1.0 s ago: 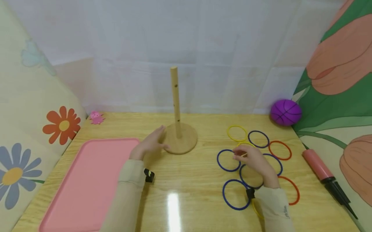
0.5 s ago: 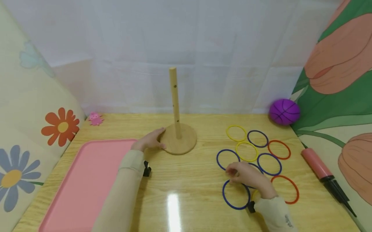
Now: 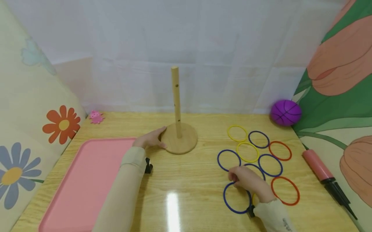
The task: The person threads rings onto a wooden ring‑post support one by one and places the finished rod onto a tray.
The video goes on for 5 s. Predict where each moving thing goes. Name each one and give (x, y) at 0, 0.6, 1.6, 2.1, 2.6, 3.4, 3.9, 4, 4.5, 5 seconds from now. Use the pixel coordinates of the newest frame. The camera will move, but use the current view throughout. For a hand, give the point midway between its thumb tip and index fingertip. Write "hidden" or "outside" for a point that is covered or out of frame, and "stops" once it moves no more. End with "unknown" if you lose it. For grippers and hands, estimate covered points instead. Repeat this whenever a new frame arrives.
wooden ring post with round base: (178, 124) (179, 127) (182, 141) (184, 148) (186, 153) (188, 156) (188, 155) (188, 156) (188, 156) hidden
blue ring: (237, 197) (234, 195) (227, 190) (227, 190) (225, 190) (219, 168) (210, 131) (205, 124) (193, 119) (191, 144)
left hand: (155, 135) (156, 138) (158, 152) (159, 160) (159, 166) (160, 170) stops
right hand: (220, 182) (219, 180) (217, 175) (217, 175) (216, 175) (216, 157) (210, 124) (207, 118) (197, 117) (191, 138)

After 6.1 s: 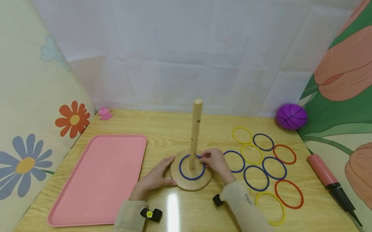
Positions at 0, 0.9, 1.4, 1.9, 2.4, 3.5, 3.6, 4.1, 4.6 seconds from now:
blue ring: (233, 161) (233, 161) (232, 163) (230, 159) (224, 143) (205, 110) (202, 114) (199, 132) (194, 154)
right hand: (188, 158) (216, 147) (220, 152) (220, 148) (220, 135) (210, 108) (207, 110) (199, 124) (191, 144)

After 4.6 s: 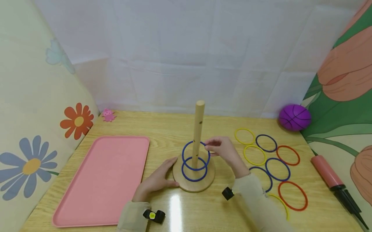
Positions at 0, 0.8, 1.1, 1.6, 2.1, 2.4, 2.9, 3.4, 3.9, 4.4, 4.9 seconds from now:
blue ring: (196, 155) (194, 168) stops
blue ring: (260, 180) (260, 180) (260, 180) (260, 180) (260, 180) (258, 180) (248, 179) (238, 168) (232, 148) (230, 128) (210, 115)
right hand: (193, 145) (188, 158) (189, 157) (210, 159) (233, 165) (234, 168) (232, 166) (231, 156) (228, 141) (229, 126) (215, 116)

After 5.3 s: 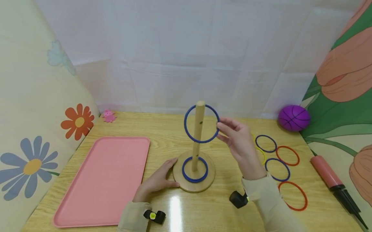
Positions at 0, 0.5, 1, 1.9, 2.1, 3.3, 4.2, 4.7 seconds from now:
blue ring: (202, 123) (199, 141) (197, 159) (195, 168) stops
right hand: (207, 122) (201, 136) (196, 150) (191, 159) (191, 159) (224, 167) (247, 191) (246, 190)

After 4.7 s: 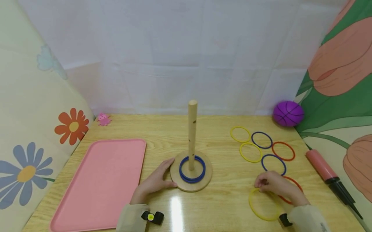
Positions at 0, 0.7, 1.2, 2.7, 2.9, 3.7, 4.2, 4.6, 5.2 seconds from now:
yellow ring: (264, 204) (246, 181) (232, 163) (196, 117) (196, 122) (194, 152) (193, 167) stops
right hand: (243, 188) (236, 166) (226, 150) (201, 114) (200, 120) (194, 146) (189, 156) stops

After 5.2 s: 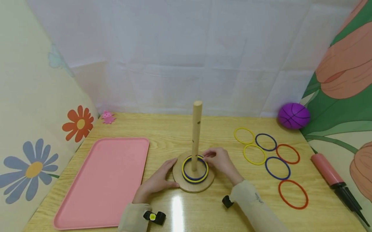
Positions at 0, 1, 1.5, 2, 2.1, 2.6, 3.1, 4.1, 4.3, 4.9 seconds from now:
red ring: (293, 194) (293, 194) (293, 194) (293, 194) (293, 194) (293, 195) (291, 196) (252, 149) (242, 137) (213, 112)
right hand: (191, 157) (237, 155) (257, 159) (275, 171) (276, 173) (278, 180) (278, 182) (244, 136) (235, 123) (212, 101)

